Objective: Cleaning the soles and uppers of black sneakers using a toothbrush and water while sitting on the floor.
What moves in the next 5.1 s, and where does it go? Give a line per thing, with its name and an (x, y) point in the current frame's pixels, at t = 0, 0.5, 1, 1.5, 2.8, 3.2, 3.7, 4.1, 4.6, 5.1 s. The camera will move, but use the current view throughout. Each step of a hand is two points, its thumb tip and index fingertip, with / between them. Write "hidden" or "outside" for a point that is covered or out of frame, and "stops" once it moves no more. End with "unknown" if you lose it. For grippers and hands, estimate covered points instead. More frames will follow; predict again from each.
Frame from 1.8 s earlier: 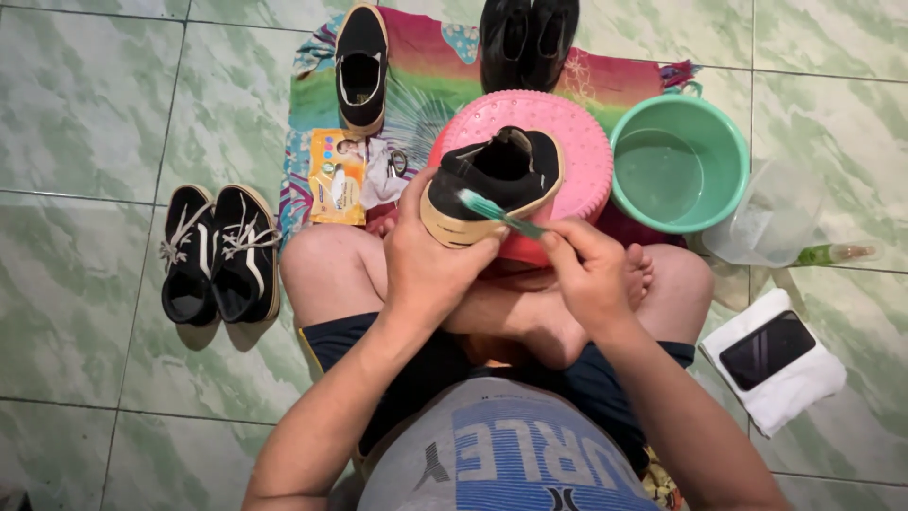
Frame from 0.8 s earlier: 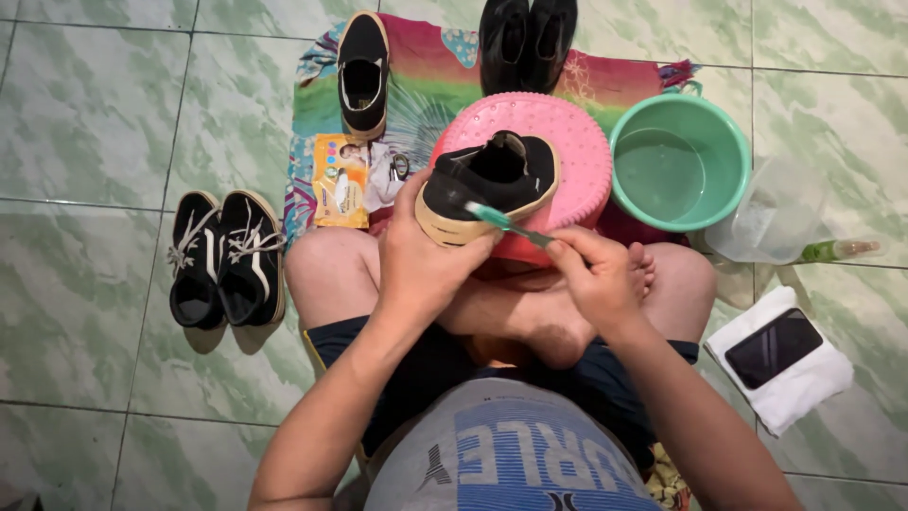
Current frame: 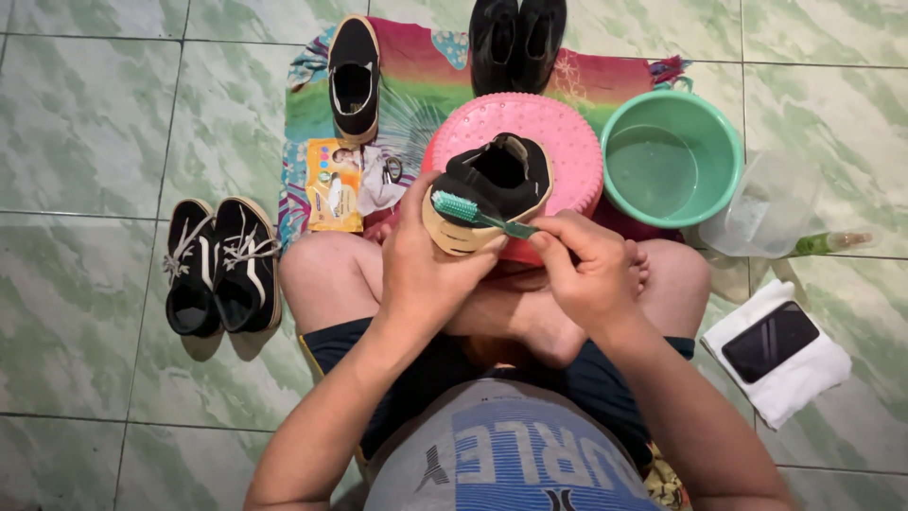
black slip-on sneaker with tan sole: (488, 190) (501, 197) (520, 195) (536, 204) (522, 201) (515, 199) (523, 198) (521, 196) (494, 180) (480, 174)
green toothbrush: (494, 221) (520, 228) (530, 240) (556, 284) (557, 290) (556, 282) (538, 216) (532, 209) (507, 210) (487, 249)
left hand: (503, 242)/(438, 168) (521, 256)/(461, 174) (529, 258)/(483, 174) (539, 275)/(498, 203) (522, 279)/(483, 205) (519, 258)/(475, 195) (517, 275)/(488, 194) (527, 251)/(480, 184) (504, 242)/(449, 161) (496, 229)/(429, 159)
right hand: (538, 232)/(527, 234) (568, 261)/(552, 235) (583, 291)/(553, 258) (636, 349)/(589, 303) (651, 366)/(587, 299) (643, 347)/(586, 292) (588, 283)/(564, 231) (584, 270)/(553, 227) (557, 276)/(531, 231) (540, 305)/(510, 260)

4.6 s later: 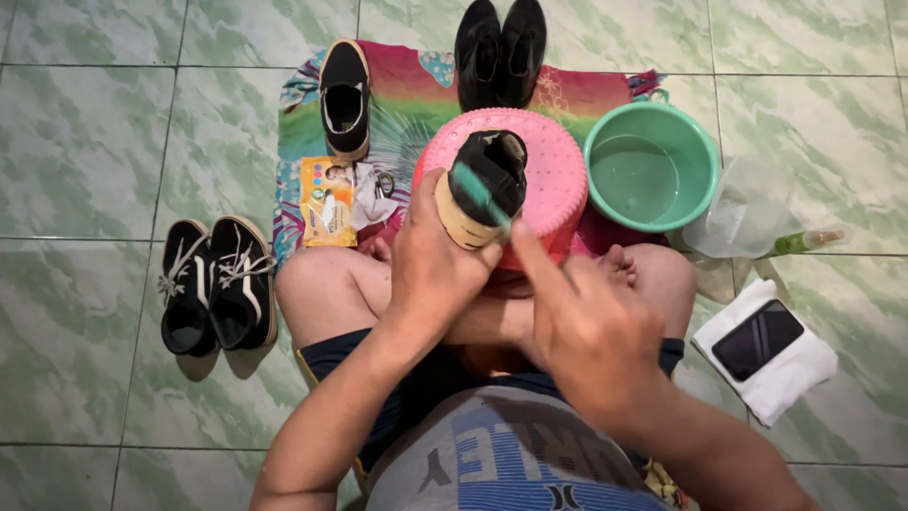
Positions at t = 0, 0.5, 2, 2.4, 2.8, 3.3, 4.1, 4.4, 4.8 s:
black slip-on sneaker with tan sole: (484, 186) (470, 181) (460, 191) (460, 194) (460, 194) (464, 198) (481, 205) (484, 204) (490, 201)
green toothbrush: (497, 212) (479, 249) (445, 199) (438, 221) (457, 221) (458, 227) (488, 247) stops
left hand: (495, 245)/(440, 169) (487, 232)/(422, 169) (465, 235)/(400, 183) (457, 237)/(401, 186) (466, 240)/(403, 188) (476, 246)/(409, 194) (495, 256)/(429, 192) (493, 254)/(428, 195) (498, 256)/(435, 190)
right hand: (546, 273)/(519, 231) (531, 300)/(501, 259) (487, 227)/(466, 208) (493, 229)/(462, 219) (505, 227)/(477, 217) (504, 235)/(479, 223) (531, 261)/(509, 245) (539, 286)/(517, 250) (536, 264)/(517, 244)

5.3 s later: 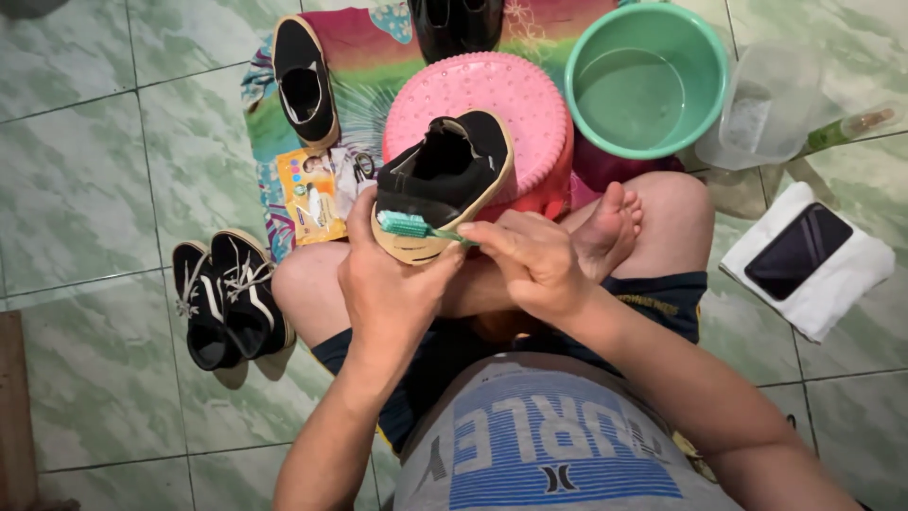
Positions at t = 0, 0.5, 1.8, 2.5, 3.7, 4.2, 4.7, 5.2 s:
black slip-on sneaker with tan sole: (443, 182) (441, 186) (467, 76) (474, 86) (460, 88) (470, 89) (469, 95) (482, 93)
green toothbrush: (438, 233) (437, 243) (633, 118) (654, 103) (668, 96) (474, 175) (507, 134) (496, 156)
left hand: (456, 244)/(372, 186) (461, 251)/(376, 191) (416, 120)/(378, 110) (461, 156)/(371, 84) (443, 155)/(380, 106) (462, 156)/(399, 103) (473, 150)/(398, 100) (511, 143)/(438, 67)
right hand: (491, 238)/(469, 227) (486, 243)/(462, 233) (644, 125)/(642, 123) (660, 121)/(655, 107) (675, 120)/(678, 102) (507, 191)/(491, 179) (532, 174)/(514, 156) (536, 195)/(514, 182)

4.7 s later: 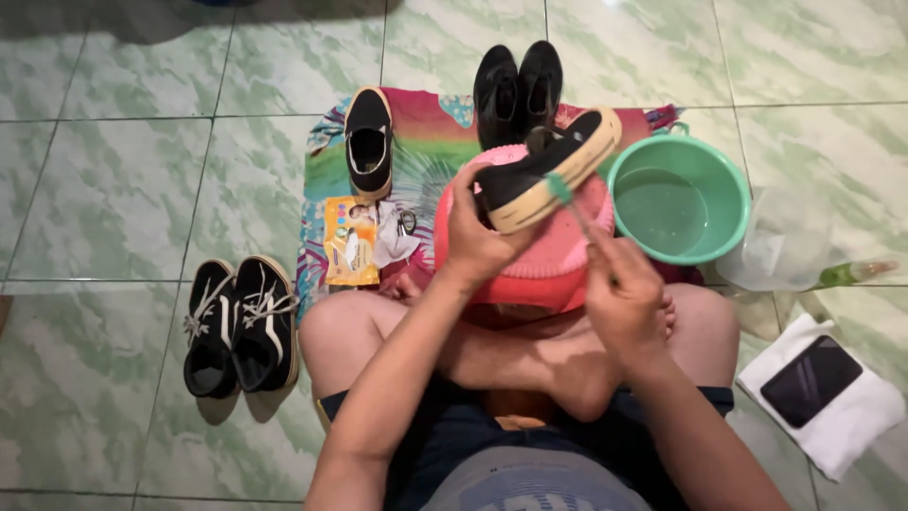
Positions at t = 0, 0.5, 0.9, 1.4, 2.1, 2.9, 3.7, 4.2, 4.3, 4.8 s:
black slip-on sneaker with tan sole: (545, 172) (563, 171) (561, 174) (555, 172) (521, 189) (505, 193) (501, 198) (490, 208) (486, 207) (490, 217)
green toothbrush: (576, 210) (576, 223) (590, 214) (566, 243) (529, 268) (523, 266) (513, 260) (524, 247) (552, 212) (560, 199)
left hand: (538, 219)/(481, 164) (580, 218)/(531, 142) (575, 224)/(529, 152) (566, 216)/(520, 149) (515, 252)/(460, 182) (494, 263)/(443, 205) (489, 271)/(435, 220) (472, 281)/(420, 230) (466, 281)/(417, 231) (463, 292)/(423, 244)
right hand: (591, 249)/(581, 229) (607, 265)/(592, 249) (617, 260)/(603, 240) (606, 284)/(585, 265) (573, 301)/(549, 282) (552, 280)/(540, 269) (560, 282)/(545, 264) (560, 261)/(547, 252) (574, 241)/(562, 229) (575, 239)/(566, 218)

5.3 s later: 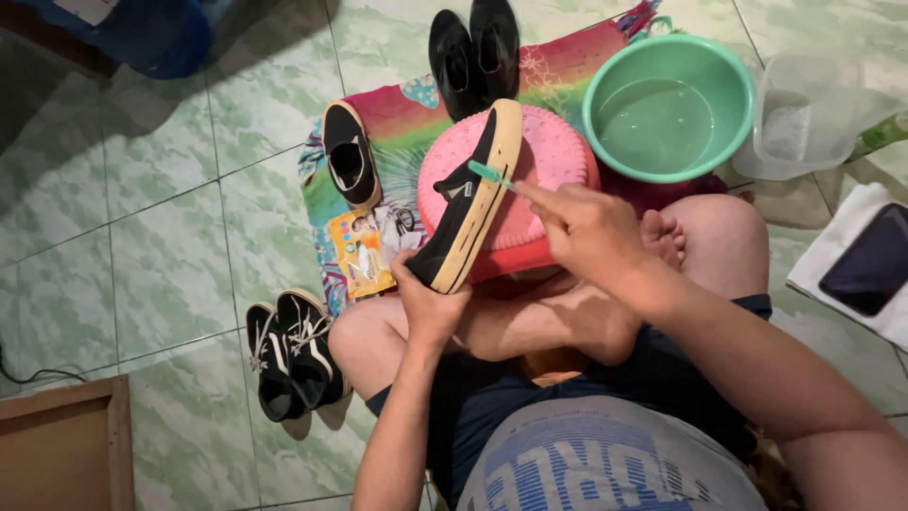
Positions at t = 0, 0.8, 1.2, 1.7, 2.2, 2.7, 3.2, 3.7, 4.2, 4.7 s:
green toothbrush: (506, 183) (496, 217) (483, 232) (488, 245) (526, 171) (524, 165) (508, 227) (511, 254) (539, 184) (510, 260)
right hand: (537, 202)/(520, 187) (527, 235)/(511, 226) (525, 239)/(501, 231) (530, 248)/(506, 244) (552, 204)/(532, 190) (554, 193)/(533, 188) (548, 234)/(527, 235) (548, 261)/(528, 251) (565, 218)/(549, 198) (555, 263)/(527, 250)

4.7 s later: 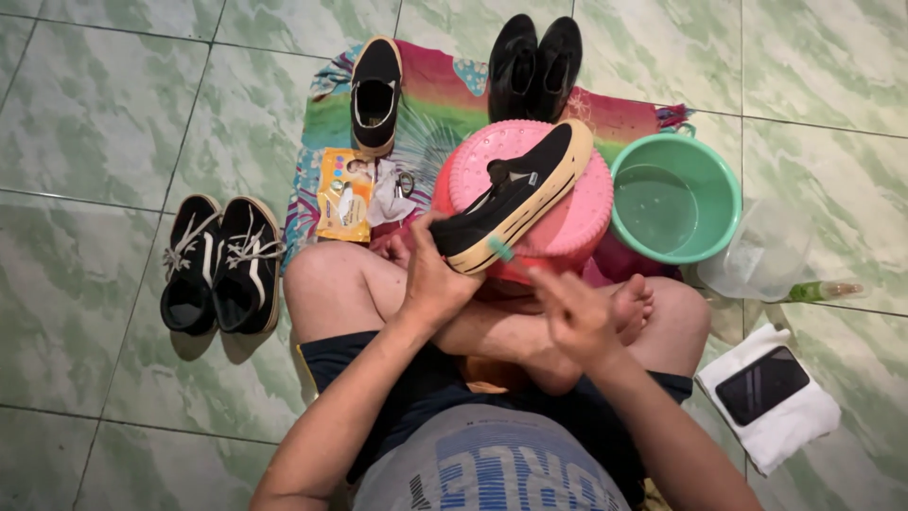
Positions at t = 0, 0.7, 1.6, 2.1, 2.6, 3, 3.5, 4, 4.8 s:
black slip-on sneaker with tan sole: (514, 199) (515, 195) (531, 184) (547, 177) (548, 178) (542, 178) (522, 187) (498, 200) (496, 201)
green toothbrush: (521, 264) (531, 258) (564, 238) (541, 255) (543, 239) (535, 253) (539, 246) (498, 254) (558, 198)
left hand: (483, 263)/(440, 209) (479, 260)/(441, 211) (518, 235)/(475, 161) (541, 233)/(501, 150) (544, 234)/(499, 151) (533, 238)/(491, 160) (512, 248)/(461, 177) (476, 261)/(426, 202) (473, 268)/(425, 214)
right hand: (558, 284)/(544, 261) (567, 275)/(557, 253) (588, 277)/(568, 259) (572, 291)/(553, 275) (571, 283)/(555, 265) (573, 292)/(552, 273) (563, 286)/(549, 265) (535, 275)/(521, 261) (574, 237)/(568, 209)

